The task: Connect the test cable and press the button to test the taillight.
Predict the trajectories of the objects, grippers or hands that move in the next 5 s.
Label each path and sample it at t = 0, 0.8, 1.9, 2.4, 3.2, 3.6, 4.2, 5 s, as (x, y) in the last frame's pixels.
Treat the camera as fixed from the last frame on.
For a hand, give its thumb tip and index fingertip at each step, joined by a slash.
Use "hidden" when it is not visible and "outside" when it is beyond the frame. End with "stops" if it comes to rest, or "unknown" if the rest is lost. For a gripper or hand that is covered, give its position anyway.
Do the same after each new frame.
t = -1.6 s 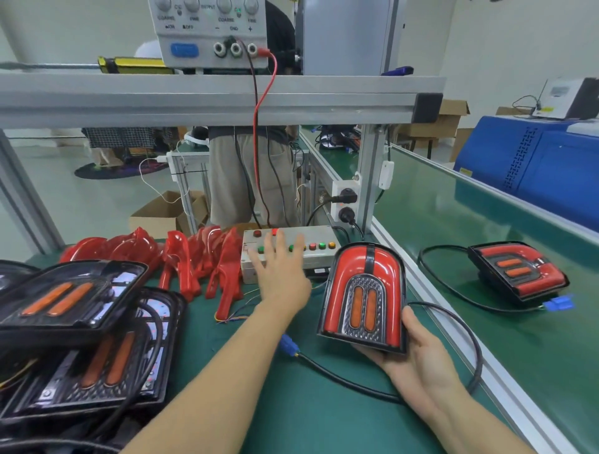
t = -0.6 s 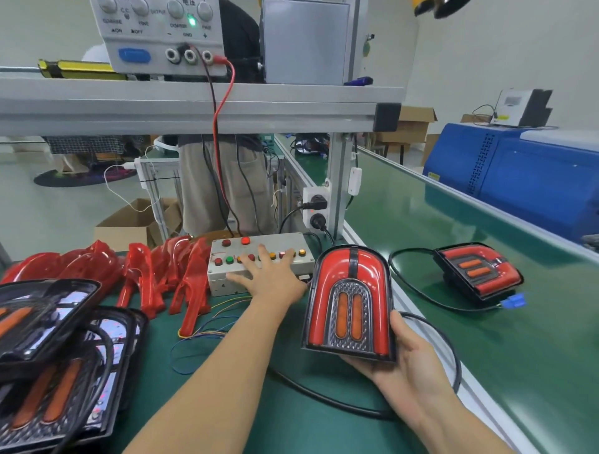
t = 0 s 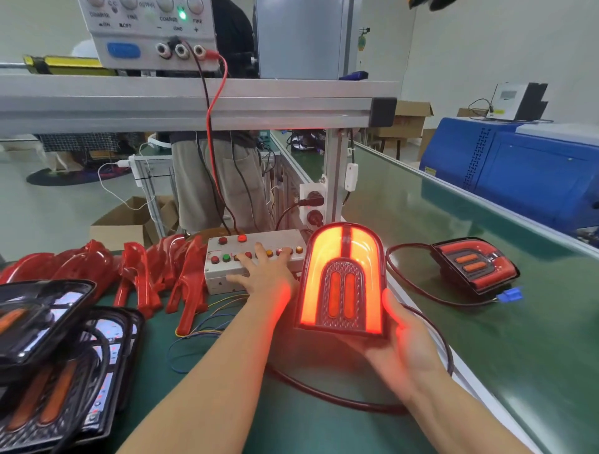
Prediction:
red and black taillight with cable: (343, 279) (349, 291) (341, 299) (337, 306) stops
test cable with white connector: hidden hidden hidden (238, 351) (240, 318) (255, 317) (254, 333) (253, 355)
left hand: (282, 275)/(286, 244) (288, 274)/(287, 242) (281, 271)/(286, 242) (232, 364)/(259, 349) (239, 335)/(262, 316) (264, 320)/(279, 310) (364, 339)/(349, 321) (310, 291)/(309, 290)
right hand: (382, 290)/(356, 278) (387, 297)/(359, 288) (376, 302)/(350, 299) (367, 299)/(348, 307) (258, 322)/(262, 320) (282, 316)/(283, 326) (397, 227)/(400, 223) (359, 288)/(356, 299)

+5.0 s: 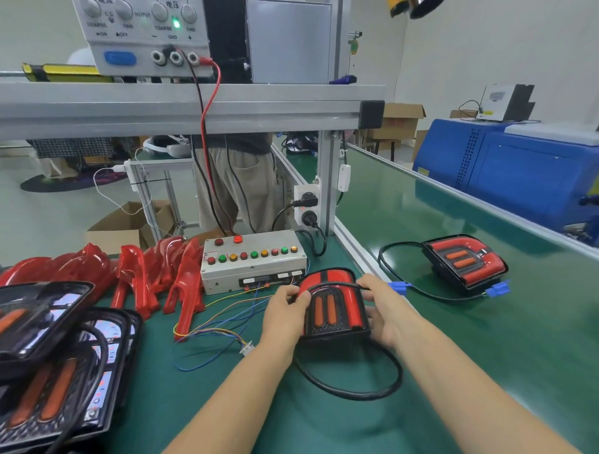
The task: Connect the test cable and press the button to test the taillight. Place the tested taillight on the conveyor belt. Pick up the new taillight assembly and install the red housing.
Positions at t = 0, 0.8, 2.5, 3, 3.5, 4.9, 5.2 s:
red and black taillight with cable: (332, 304) (463, 255) (545, 301) hidden hidden hidden hidden
black taillight assembly with cable: (30, 318) (30, 318) (30, 318) (30, 318) outside (117, 271) (135, 273)
left hand: (304, 289)/(304, 287) (303, 301)/(310, 300) (264, 283)/(269, 275) (89, 234)/(97, 229) outside outside/(9, 322) outside
right hand: (352, 285)/(349, 295) (499, 252)/(482, 251) (562, 343)/(556, 327) (328, 353)/(316, 318) (200, 363)/(186, 328) (186, 257)/(153, 269) (198, 254)/(171, 263)

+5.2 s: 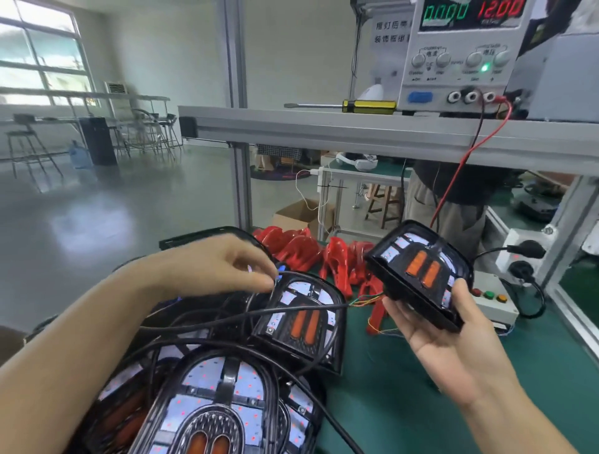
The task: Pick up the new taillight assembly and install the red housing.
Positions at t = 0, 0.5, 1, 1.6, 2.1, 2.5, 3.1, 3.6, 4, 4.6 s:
black taillight assembly with cable: (421, 271) (463, 284) (425, 295) (507, 311) outside (577, 408) (533, 397) (538, 403) (541, 405) (543, 405)
left hand: (275, 292)/(282, 283) (153, 257)/(160, 250) (194, 146)/(207, 141) (442, 232)/(469, 220) (456, 265)/(490, 273) (410, 368)/(416, 370) (399, 374)/(437, 374) (373, 245)/(381, 241) (306, 231)/(294, 233) (289, 254)/(284, 241)
right hand: (454, 272)/(415, 270) (504, 287)/(454, 275) (461, 297)/(418, 291) (557, 318)/(503, 306) outside outside/(581, 420) (564, 399)/(551, 421) (572, 408)/(568, 403) (570, 410)/(574, 393) (568, 409)/(568, 393)

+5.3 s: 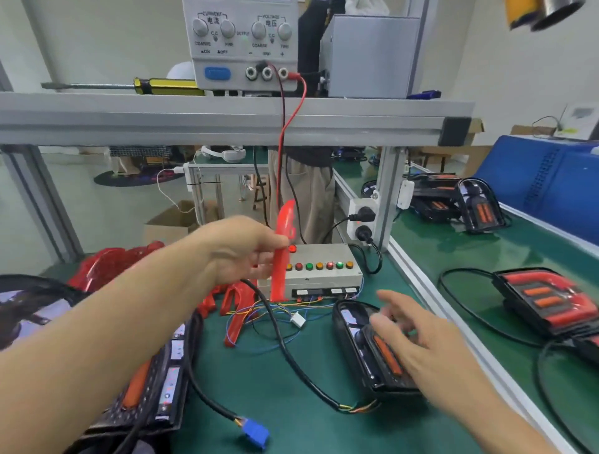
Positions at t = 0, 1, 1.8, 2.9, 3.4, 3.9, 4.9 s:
curved red housing piece: (284, 245) (404, 326) (389, 314) (388, 322) (388, 326) (391, 331) (392, 333)
left hand: (286, 246)/(294, 244) (335, 321)/(345, 314) (365, 293)/(360, 294) (359, 294)/(357, 298) (361, 295)/(357, 302) (236, 250)/(235, 252) (308, 232)/(316, 231)
right hand: (369, 319)/(369, 300) (432, 351)/(413, 351) (406, 348)/(398, 319) (398, 350)/(383, 343) (401, 353)/(385, 347) (400, 351)/(387, 370) (401, 343)/(398, 334)

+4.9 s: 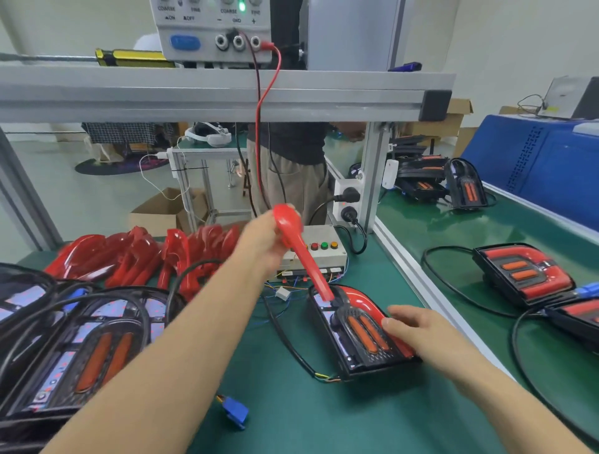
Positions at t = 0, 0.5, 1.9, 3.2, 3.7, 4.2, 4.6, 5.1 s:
black taillight assembly with cable: (363, 331) (344, 335) (360, 321) (363, 297) (379, 293) (391, 310) (415, 316) (433, 309)
curved red housing piece: (373, 309) hidden (382, 307) (383, 273) (399, 272) (422, 307) (446, 309) (464, 308)
curved red housing piece: (299, 245) (325, 272) (328, 309) (328, 295) (342, 294) (362, 282) (383, 286) (409, 286)
left hand: (289, 212)/(297, 211) (317, 248)/(327, 249) (322, 274)/(331, 276) (330, 257)/(326, 249) (342, 253)/(332, 251) (388, 247)/(404, 234) (335, 270)/(349, 265) (187, 418)/(227, 415)
right hand: (381, 317)/(379, 310) (330, 312)/(339, 299) (335, 387)/(350, 342) (343, 346)/(349, 320) (348, 341)/(363, 312) (421, 305)/(369, 284) (454, 319)/(396, 289) (507, 272)/(430, 269)

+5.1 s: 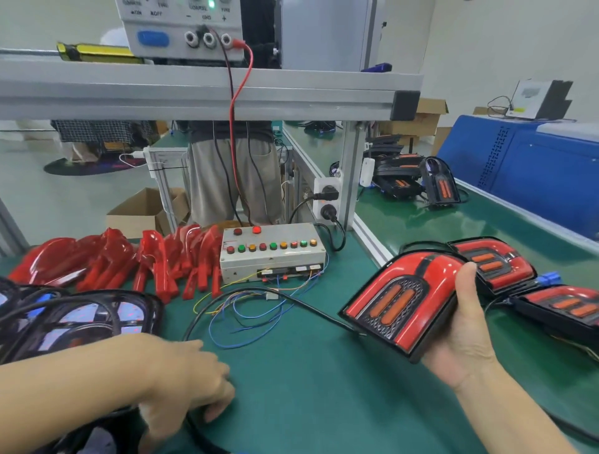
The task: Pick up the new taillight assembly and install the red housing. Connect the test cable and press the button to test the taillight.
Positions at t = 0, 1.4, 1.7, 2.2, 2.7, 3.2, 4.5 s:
black taillight assembly with cable: (404, 301) (455, 254) (471, 211) (379, 317) (385, 320) (377, 319) (377, 319)
curved red housing piece: (433, 300) (490, 261) (500, 211) (407, 310) (409, 318) hidden (400, 308)
curved red housing piece: (382, 280) (426, 227) (443, 189) (346, 306) (358, 310) (355, 314) (355, 314)
test cable with white connector: (272, 294) (272, 294) (272, 294) (272, 294) (272, 294) (279, 293) (285, 269)
left hand: (164, 421)/(206, 415) (262, 283)/(270, 291) (268, 293)/(276, 300) (273, 325)/(279, 319) (276, 322)/(277, 318) (302, 282)/(304, 271) (274, 280)/(285, 277)
right hand: (471, 263)/(402, 263) (566, 253)/(475, 209) (582, 199)/(490, 173) (404, 264)/(368, 300) (380, 275)/(395, 301) (345, 234)/(326, 237) (305, 276)/(293, 274)

